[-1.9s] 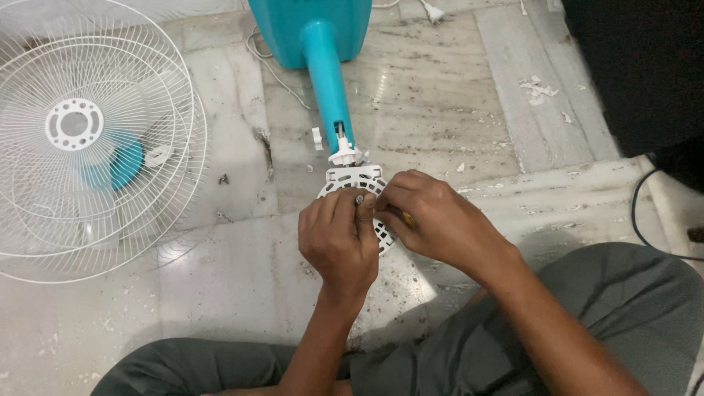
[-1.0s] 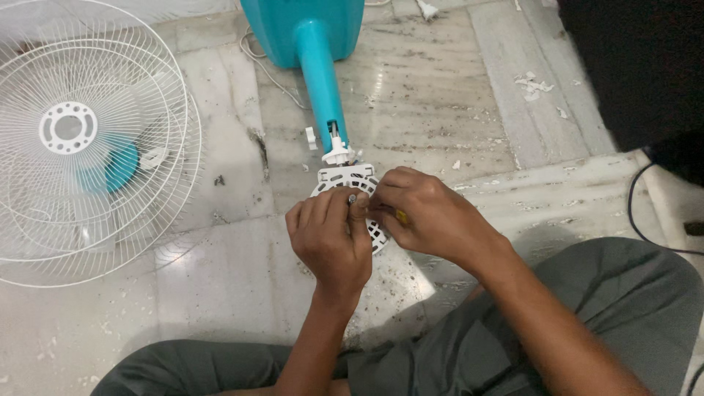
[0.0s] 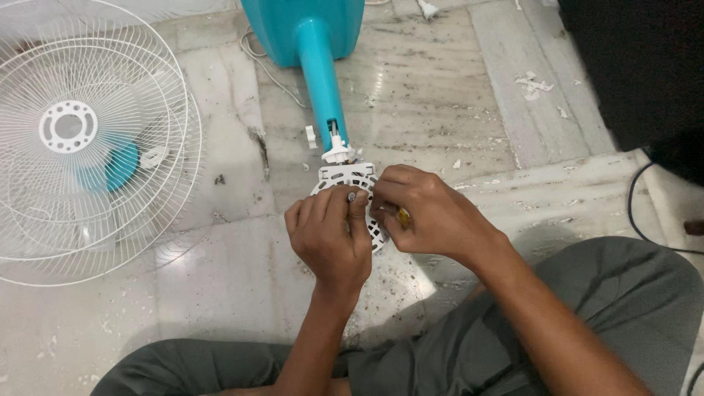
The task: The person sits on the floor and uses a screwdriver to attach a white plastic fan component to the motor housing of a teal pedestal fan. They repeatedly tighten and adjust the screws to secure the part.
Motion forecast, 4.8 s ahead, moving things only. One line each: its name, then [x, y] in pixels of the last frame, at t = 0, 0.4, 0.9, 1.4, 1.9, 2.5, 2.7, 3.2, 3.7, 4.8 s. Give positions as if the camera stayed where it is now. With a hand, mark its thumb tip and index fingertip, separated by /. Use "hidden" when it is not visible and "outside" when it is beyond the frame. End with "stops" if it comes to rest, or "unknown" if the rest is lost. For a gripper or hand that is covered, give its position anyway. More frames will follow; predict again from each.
right hand: [384, 212]/[380, 206] [378, 216]/[374, 202] [377, 218]/[371, 204] [381, 217]/[375, 203] [378, 216]/[372, 204] [375, 218]/[372, 204] [378, 221]/[369, 202] [378, 218]/[367, 199] [401, 187]/[401, 176] [432, 209]/[419, 195]

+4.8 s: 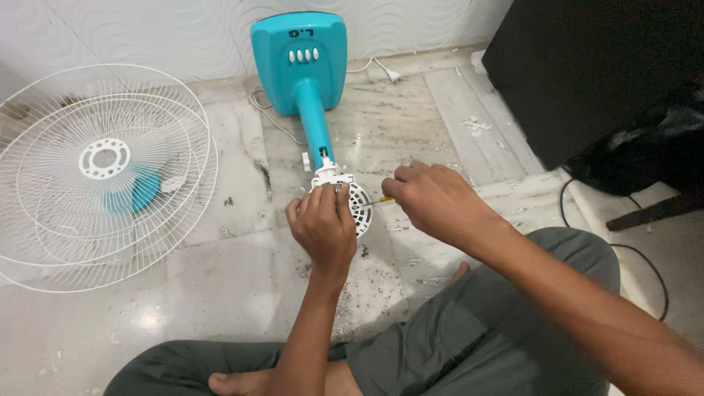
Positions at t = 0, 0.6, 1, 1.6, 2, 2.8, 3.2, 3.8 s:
yellow-handled screwdriver: [385, 199] [372, 198] [371, 197] [366, 197] hidden hidden hidden [354, 193]
right hand: [400, 197]/[391, 190] [397, 194]/[378, 191] [396, 193]/[378, 192] [385, 191]/[390, 193] [376, 187]/[361, 175] [364, 184]/[369, 180] [362, 194]/[377, 184] [365, 194]/[373, 178]

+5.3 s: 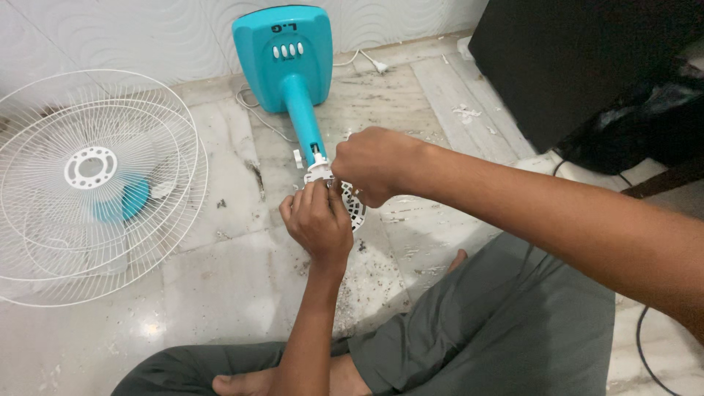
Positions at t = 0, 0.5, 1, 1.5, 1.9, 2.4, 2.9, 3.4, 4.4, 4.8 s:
left hand: [333, 183]/[331, 189] [335, 183]/[331, 186] [334, 184]/[332, 190] [336, 184]/[332, 184] [335, 183]/[334, 188] [340, 187]/[337, 184] [309, 189]/[304, 175] [316, 194]/[312, 178] stops
right hand: [366, 186]/[363, 175] [364, 185]/[369, 175] [378, 188]/[350, 173] [361, 185]/[358, 182] [355, 191]/[359, 175] [361, 178]/[363, 178] [373, 181]/[376, 179] [380, 189]/[388, 186] [373, 202]/[387, 194] [388, 185]/[377, 187]

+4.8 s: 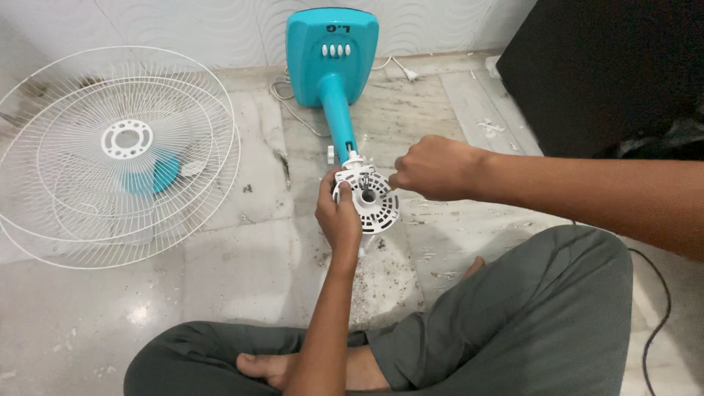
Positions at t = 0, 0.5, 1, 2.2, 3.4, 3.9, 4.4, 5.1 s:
right hand: [415, 182]/[405, 182] [404, 183]/[411, 178] [407, 190]/[411, 180] [396, 196]/[414, 188] [402, 193]/[412, 189] [392, 187]/[410, 198] [392, 192]/[413, 193] [402, 175]/[409, 174]

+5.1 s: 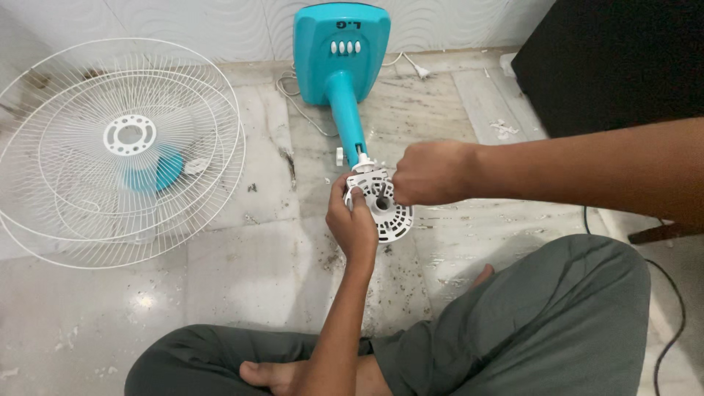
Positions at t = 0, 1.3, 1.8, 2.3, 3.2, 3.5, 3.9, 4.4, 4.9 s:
right hand: [417, 185]/[425, 184] [408, 198]/[424, 195] [428, 214]/[423, 194] [413, 197]/[422, 194] [410, 201]/[427, 210] [416, 205]/[419, 212] [412, 208]/[419, 188] [429, 196]/[434, 192] [411, 202]/[422, 207]

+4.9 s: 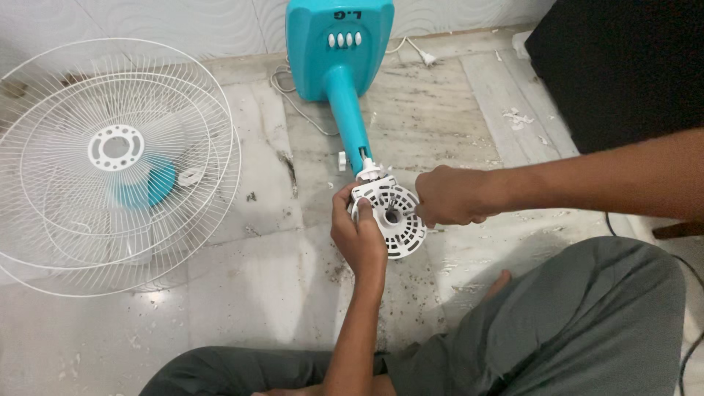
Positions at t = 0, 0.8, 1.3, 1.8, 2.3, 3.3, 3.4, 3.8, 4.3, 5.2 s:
right hand: [421, 211]/[434, 216] [433, 211]/[450, 194] [442, 206]/[432, 207] [443, 209]/[443, 205] [421, 207]/[438, 208] [455, 222]/[430, 203] [454, 221]/[428, 208] [446, 219]/[435, 212] [432, 217]/[427, 214] [425, 199]/[433, 208]

